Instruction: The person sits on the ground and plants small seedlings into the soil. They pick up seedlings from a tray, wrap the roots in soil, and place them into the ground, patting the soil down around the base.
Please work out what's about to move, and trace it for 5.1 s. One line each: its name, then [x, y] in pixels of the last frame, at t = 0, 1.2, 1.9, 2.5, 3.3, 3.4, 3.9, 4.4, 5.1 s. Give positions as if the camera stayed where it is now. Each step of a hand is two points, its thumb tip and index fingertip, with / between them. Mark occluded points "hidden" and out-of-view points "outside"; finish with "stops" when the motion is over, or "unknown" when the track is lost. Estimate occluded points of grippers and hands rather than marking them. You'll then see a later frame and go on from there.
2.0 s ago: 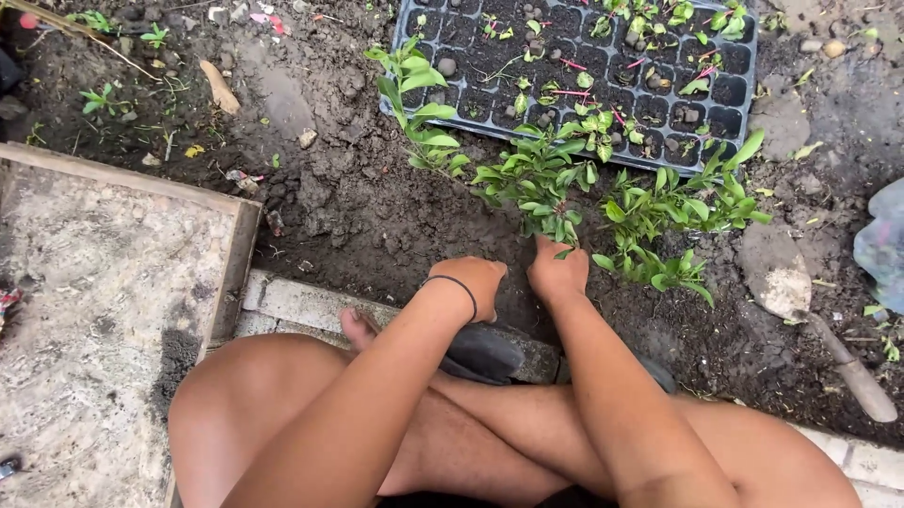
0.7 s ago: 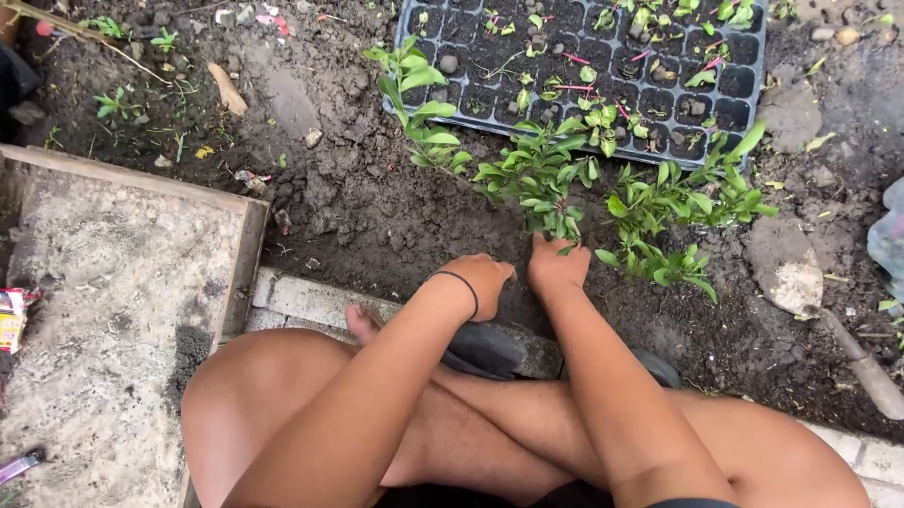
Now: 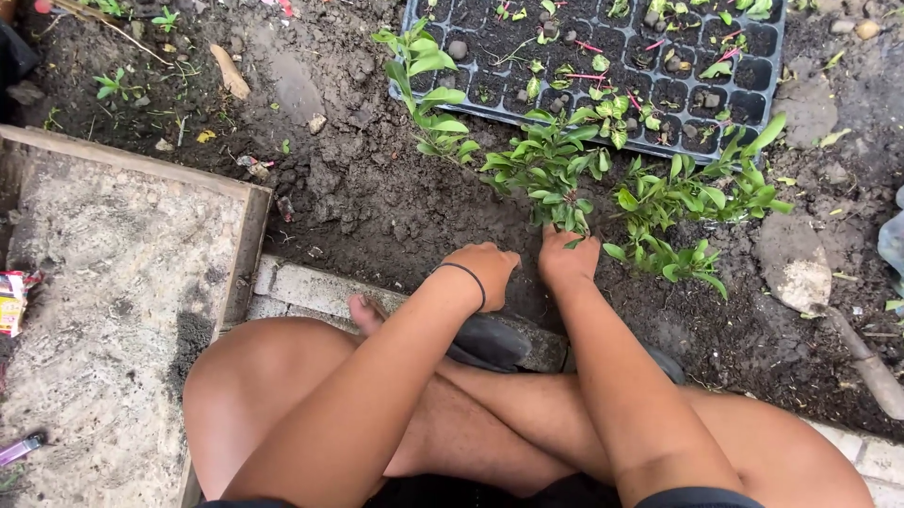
clump of dark moist soil: hidden hidden [551, 251] [548, 245] [540, 231] [545, 227] [554, 230] [562, 229] [573, 251]
left hand: [492, 291]/[508, 258] [493, 282]/[515, 254] [561, 269]/[566, 221] [562, 265]/[570, 216] [543, 236]/[550, 194] [553, 245]/[555, 201] [561, 252]/[562, 187] [553, 234]/[558, 203] [560, 250]/[558, 238]
right hand: [558, 245]/[552, 241] [550, 238]/[547, 233] [575, 276]/[569, 257] [567, 250]/[563, 232] [567, 249]/[573, 199] [568, 242]/[574, 199] [569, 241]/[568, 204] [564, 232]/[579, 202] [581, 273]/[580, 249]

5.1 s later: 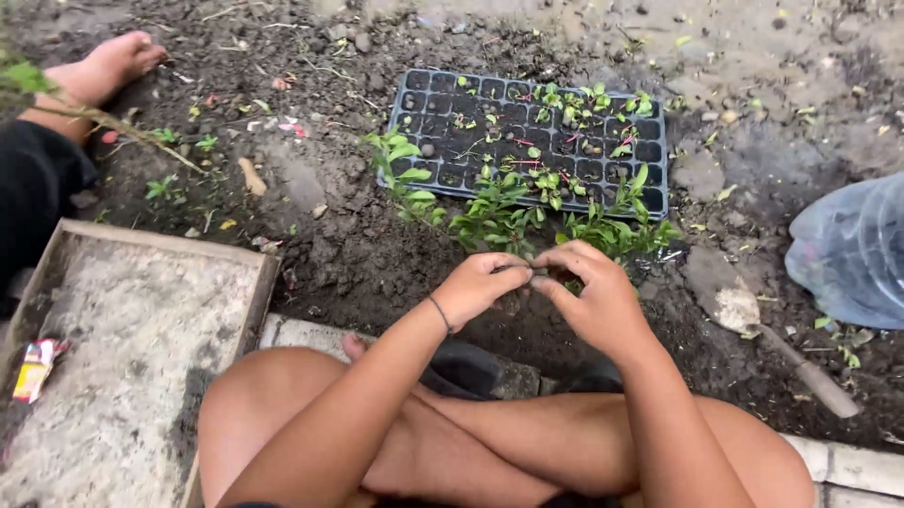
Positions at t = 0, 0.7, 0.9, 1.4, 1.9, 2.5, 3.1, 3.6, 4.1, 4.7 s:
clump of dark moist soil: [534, 271] [533, 373] [537, 359] [543, 388] [536, 372] [550, 367] [557, 345] [569, 355] [539, 282] [544, 281]
left hand: [526, 274]/[526, 271] [547, 386]/[541, 371] [553, 369]/[541, 359] [556, 406]/[543, 373] [551, 392]/[549, 375] [563, 413]/[552, 363] [564, 376]/[560, 330] [553, 379]/[581, 331] [520, 308]/[539, 261] [546, 290]/[558, 261]
right hand: [538, 280]/[535, 262] [573, 356]/[554, 342] [564, 360]/[544, 343] [575, 365]/[548, 353] [574, 366]/[542, 354] [564, 349]/[554, 367] [579, 329]/[561, 342] [596, 360]/[582, 337] [578, 287]/[581, 263] [581, 281]/[566, 277]

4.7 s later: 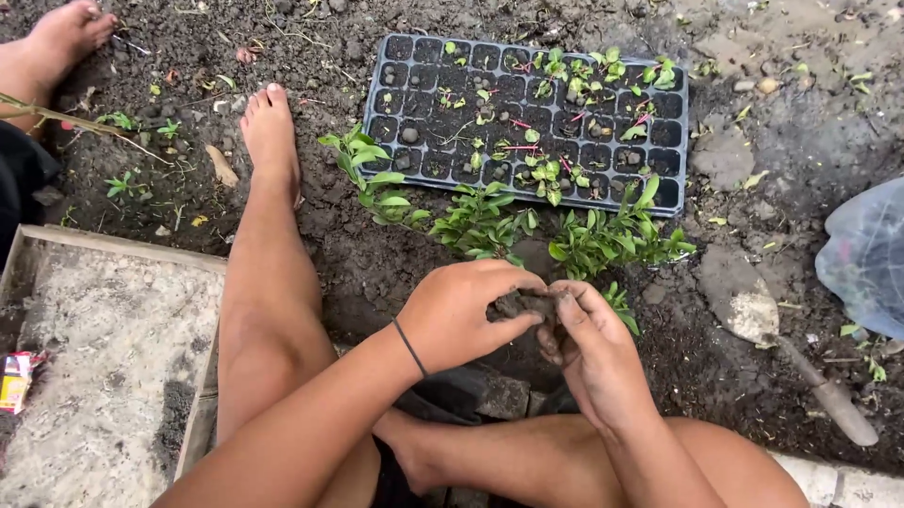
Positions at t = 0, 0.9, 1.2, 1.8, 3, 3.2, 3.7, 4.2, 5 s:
clump of dark moist soil: [525, 305] [527, 304] [525, 301] [523, 289] [488, 268] [489, 271] [512, 282] [522, 306] [511, 312]
left hand: [525, 321]/[539, 290] [528, 296]/[529, 291] [522, 291]/[524, 287] [535, 296]/[535, 277] [499, 288]/[505, 233] [506, 291]/[507, 239] [519, 303]/[523, 258] [531, 333]/[533, 283] [523, 336]/[523, 294]
right hand: [566, 302]/[551, 294] [534, 313]/[553, 304] [532, 312]/[547, 306] [555, 297]/[559, 286] [563, 296]/[543, 280] [613, 283]/[559, 319] [564, 296]/[562, 265] [565, 293]/[544, 300] [531, 297]/[520, 337]

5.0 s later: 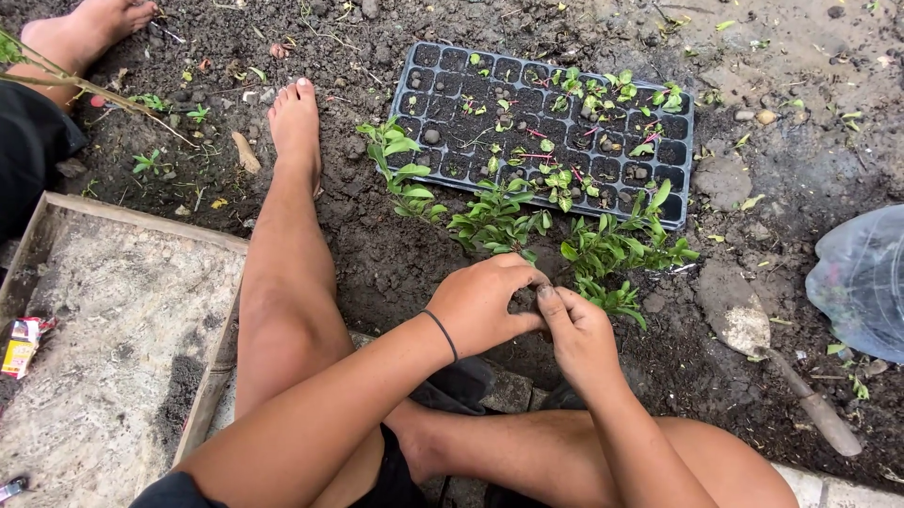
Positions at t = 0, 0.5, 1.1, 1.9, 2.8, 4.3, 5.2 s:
clump of dark moist soil: [527, 299] [537, 311] [537, 323] [541, 316] [537, 303] [537, 291] [510, 317]
left hand: [539, 321]/[540, 282] [526, 325]/[538, 296] [519, 331]/[535, 309] [522, 330]/[524, 303] [515, 321]/[529, 283] [527, 300]/[530, 278] [507, 353]/[508, 320]
right hand: [546, 286]/[533, 324] [564, 307]/[536, 306] [560, 311]/[513, 302] [567, 302]/[546, 308] [553, 307]/[539, 284] [562, 287]/[549, 284] [507, 327]/[507, 279]

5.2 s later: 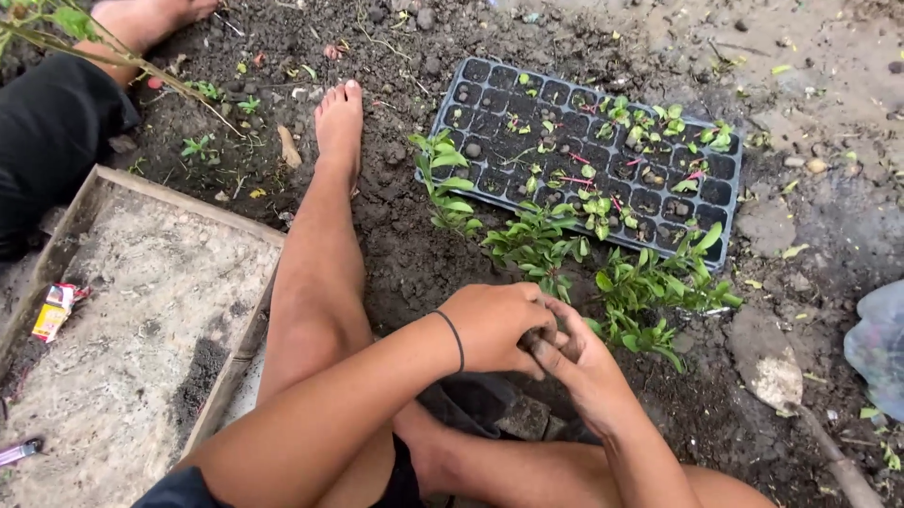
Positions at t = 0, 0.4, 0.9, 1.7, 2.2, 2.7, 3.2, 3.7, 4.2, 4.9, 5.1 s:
clump of dark moist soil: [538, 337] [548, 331] [544, 328] [547, 356] [550, 344] [557, 328] [552, 326] [550, 320] [560, 324] [543, 317] [553, 360]
left hand: [533, 374]/[537, 340] [532, 365]/[547, 317] [530, 345]/[546, 319] [535, 368]/[550, 346] [536, 355]/[544, 340] [551, 342]/[562, 322] [565, 348]/[571, 307] [565, 340]/[572, 307] [567, 345]/[584, 290] [532, 337]/[550, 279] [497, 329]/[508, 280]
right hand: [536, 347]/[537, 299] [549, 337]/[551, 295] [550, 339]/[549, 296] [551, 359]/[557, 308] [557, 343]/[557, 308] [572, 335]/[575, 298] [580, 326]/[548, 318] [582, 320]/[548, 302] [580, 314]/[558, 316] [554, 327]/[545, 303] [558, 313]/[544, 366]

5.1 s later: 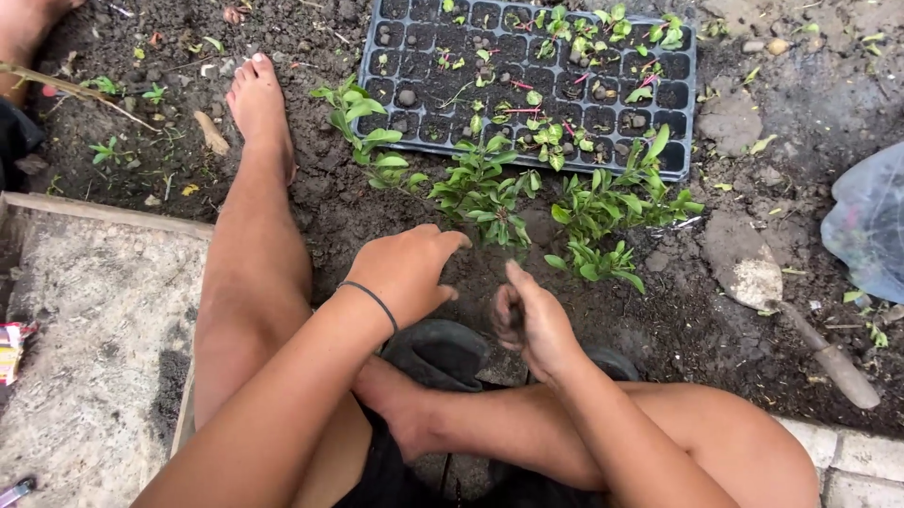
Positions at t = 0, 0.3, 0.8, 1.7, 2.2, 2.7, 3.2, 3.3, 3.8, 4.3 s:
left hand: [448, 293]/[454, 238] [448, 321]/[461, 270] [445, 325]/[460, 271] [439, 316]/[441, 262] [444, 345]/[459, 318] [364, 370]/[356, 327] [315, 306]/[322, 282] [319, 312]/[327, 288] [319, 395]/[339, 371] [258, 302]/[313, 248]
right hand: [513, 264]/[507, 321] [498, 266]/[505, 320] [534, 245]/[520, 309] [507, 288]/[502, 278] [492, 267]/[499, 261] [493, 263]/[506, 259] [499, 263]/[510, 256] [501, 262]/[510, 255] [513, 240]/[523, 242] [516, 264]/[526, 255]

